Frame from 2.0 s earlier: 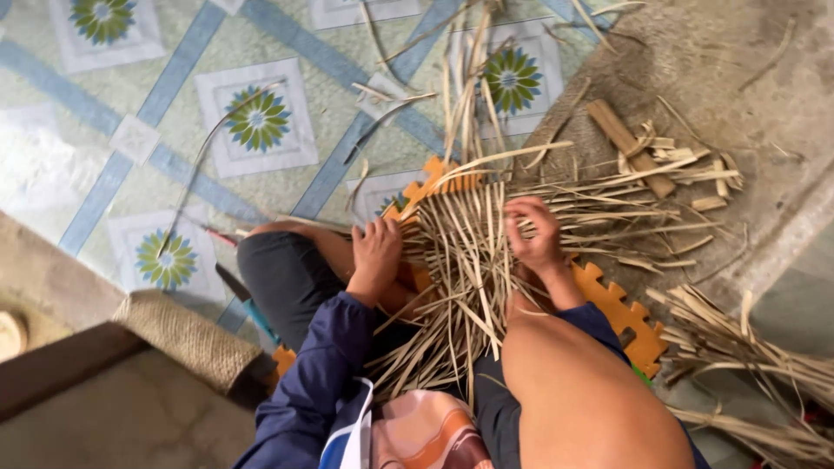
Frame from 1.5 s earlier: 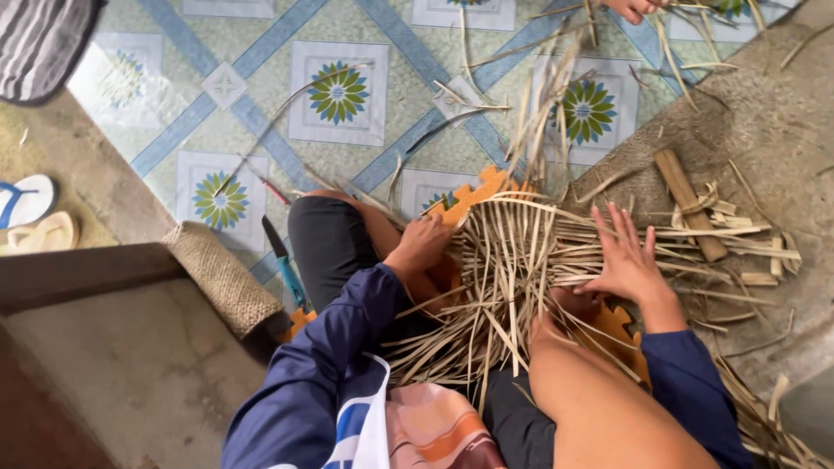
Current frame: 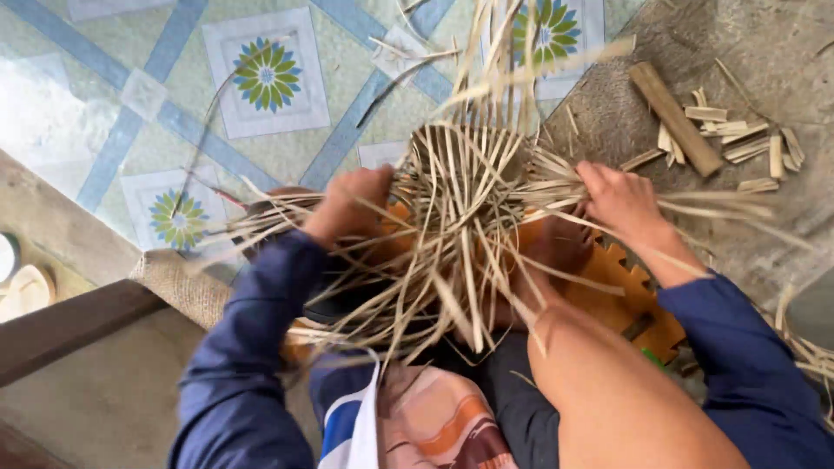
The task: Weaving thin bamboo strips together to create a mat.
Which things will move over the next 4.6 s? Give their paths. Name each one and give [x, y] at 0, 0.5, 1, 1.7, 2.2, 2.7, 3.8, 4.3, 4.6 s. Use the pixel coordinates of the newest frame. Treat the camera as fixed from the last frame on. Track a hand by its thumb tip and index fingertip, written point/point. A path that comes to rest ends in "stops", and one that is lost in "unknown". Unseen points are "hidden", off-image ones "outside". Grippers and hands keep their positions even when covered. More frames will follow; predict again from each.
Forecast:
partly woven bamboo mat: [463, 195] [441, 204] [440, 191] [484, 182] [460, 187] stops
long thin bamboo strip: hidden hidden hidden hidden hidden hidden hidden [334, 89] [252, 109]
knife with teal handle: [242, 283] [242, 283] [242, 283] [242, 283] [242, 283] [242, 283] [242, 283] [242, 283] [229, 230]
left hand: [381, 189]/[378, 183] [380, 203]/[367, 201] [295, 203]/[296, 182] [423, 175]/[463, 148] [521, 37]/[525, 39] [680, 148]/[682, 142] [201, 104]/[194, 83] [252, 153]/[240, 165] [254, 225]/[248, 232]
right hand: [590, 198]/[587, 175] [742, 160]/[747, 155] [528, 218]/[568, 190] outside outside outside outside [392, 160]/[378, 129] [344, 159]/[317, 155]

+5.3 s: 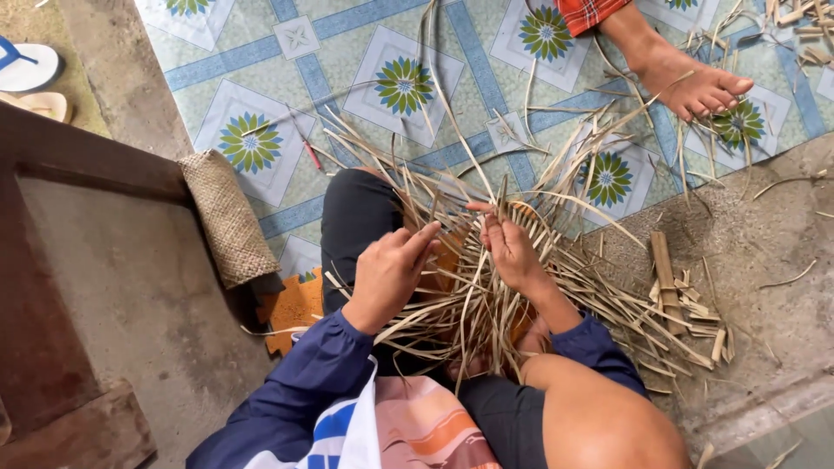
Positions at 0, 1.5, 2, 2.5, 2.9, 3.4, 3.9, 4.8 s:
long thin bamboo strip: [465, 146] [668, 180] [650, 265] [622, 278] [603, 287] [584, 296] [481, 222] [658, 278]
knife with teal handle: [431, 219] [303, 226] [297, 218] stops
left hand: [435, 244]/[437, 227] [310, 237]/[291, 217] [482, 279]/[492, 270] [160, 193]/[155, 175] [253, 284]/[257, 287] [555, 226]/[562, 239] [372, 76]/[380, 77] [628, 290]/[619, 305]
right hand: [490, 215]/[468, 229] outside/[823, 232] [722, 264]/[739, 257] unknown

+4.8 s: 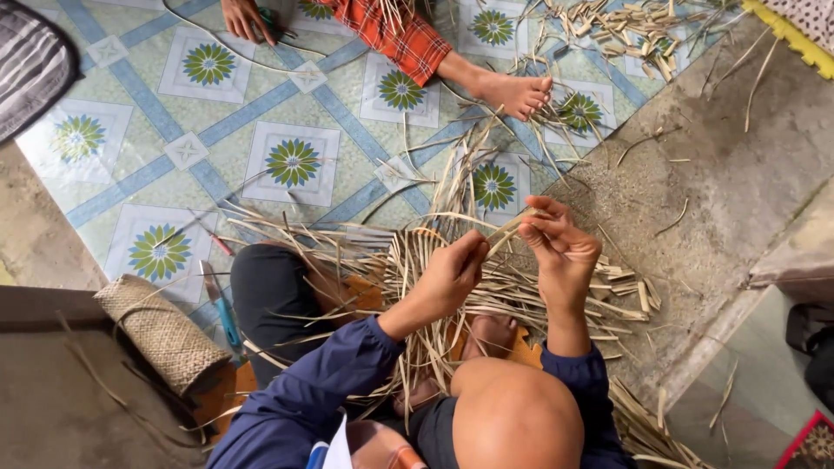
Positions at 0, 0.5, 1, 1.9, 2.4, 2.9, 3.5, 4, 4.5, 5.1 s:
partly woven bamboo mat: [430, 280] [430, 280] [430, 280] [430, 280] [430, 280] [440, 271] [443, 282] [441, 274] [444, 270] [445, 264]
long thin bamboo strip: [506, 229] [548, 254] [503, 226] [465, 208] [448, 207] [489, 222] [500, 209] [486, 215] [474, 229] [473, 220]
left hand: [488, 248]/[488, 263] [365, 260]/[347, 277] [386, 237]/[381, 219] [403, 201]/[407, 204] [420, 238]/[438, 218] [418, 228]/[422, 201] [416, 243]/[421, 236] [418, 233]/[415, 231] [425, 238]/[420, 240] [416, 255]/[423, 241]
right hand: [517, 225]/[525, 218] [769, 241]/[772, 233] [765, 261]/[760, 246] [529, 207]/[524, 204] [510, 222]/[507, 219] [521, 226]/[519, 223] [562, 214]/[561, 209] [533, 219]/[532, 215] [518, 231]/[510, 232] [520, 226]/[513, 224]

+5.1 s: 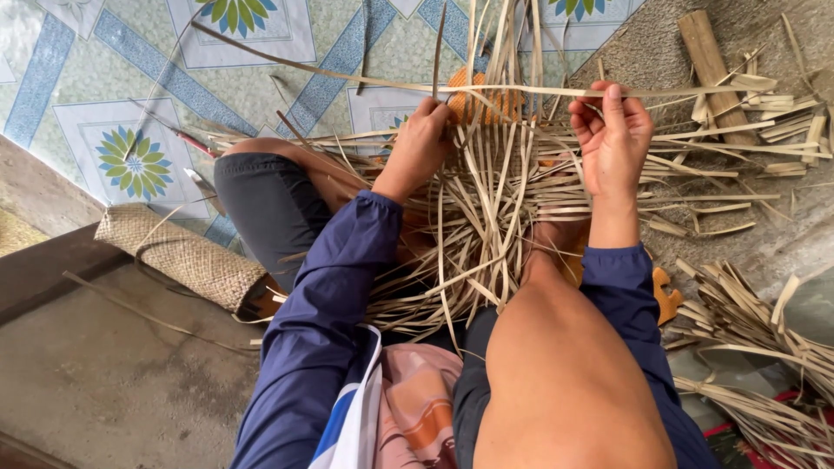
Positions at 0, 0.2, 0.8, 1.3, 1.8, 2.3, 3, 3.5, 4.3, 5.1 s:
long thin bamboo strip: [528, 89] [528, 89] [511, 107] [434, 18] [506, 113] [534, 128] [494, 131] [499, 127] hidden hidden
left hand: [445, 143]/[453, 122] [452, 119]/[451, 116] [492, 151]/[485, 133] [467, 40]/[474, 51] [282, 71]/[196, 46] [475, 119]/[464, 113] [474, 129]/[470, 131] [475, 119]/[471, 124] [471, 122]/[469, 120] [472, 114]/[466, 115]
right hand: [610, 91]/[597, 88] [606, 94]/[593, 90] [558, 100]/[548, 97] [586, 120]/[583, 113] [535, 121]/[536, 111] [551, 141]/[547, 137] [501, 135]/[501, 131] [496, 130]/[495, 123] [496, 123]/[490, 118] [493, 152]/[487, 120]

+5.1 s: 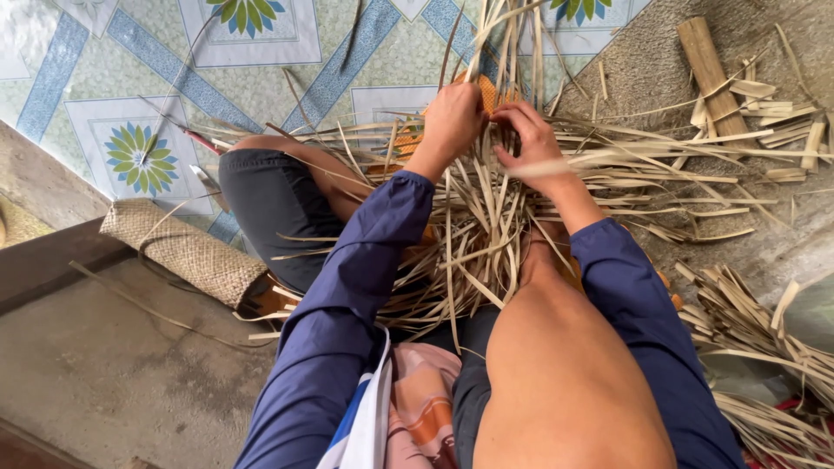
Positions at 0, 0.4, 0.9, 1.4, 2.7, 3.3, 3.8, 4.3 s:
left hand: [478, 111]/[472, 111] [475, 110]/[470, 110] [481, 120]/[479, 115] [484, 113]/[485, 113] [479, 109]/[490, 100] [494, 108]/[492, 105] [492, 104]/[491, 101] [492, 102]/[486, 99]
right hand: [499, 148]/[493, 116] [487, 125]/[484, 120] [499, 98]/[496, 96] [506, 99]/[503, 94] [509, 116]/[498, 115] [508, 92]/[507, 73] [521, 131]/[515, 128] [513, 148]/[511, 112]

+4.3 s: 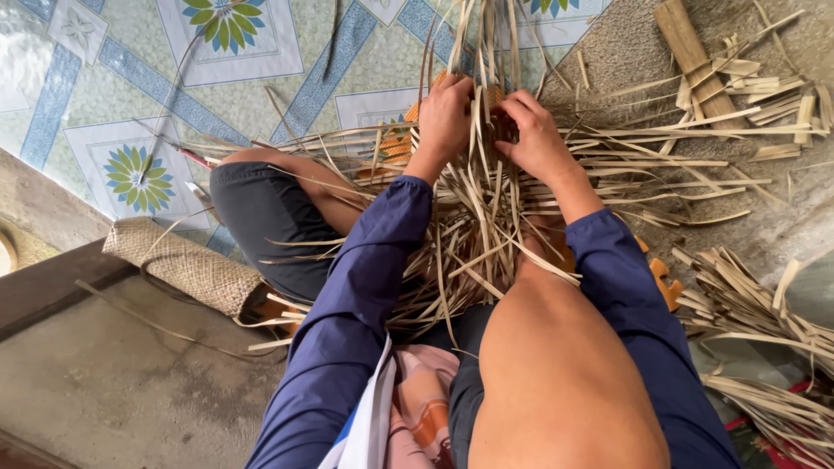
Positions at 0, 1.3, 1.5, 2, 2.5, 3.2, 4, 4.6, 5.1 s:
left hand: [476, 100]/[470, 98] [464, 90]/[458, 88] [485, 104]/[463, 53] [492, 120]/[495, 99] [491, 113]/[487, 113] [488, 132]/[489, 118] [504, 115]/[508, 99] [500, 107]/[495, 79] [497, 122]/[500, 115]
right hand: [500, 145]/[495, 109] [477, 118]/[478, 110] [485, 64]/[473, 85] [504, 71]/[501, 67] [502, 121]/[497, 101] [510, 104]/[498, 97] [520, 108]/[525, 91] [517, 117]/[513, 107] [517, 123]/[522, 111]

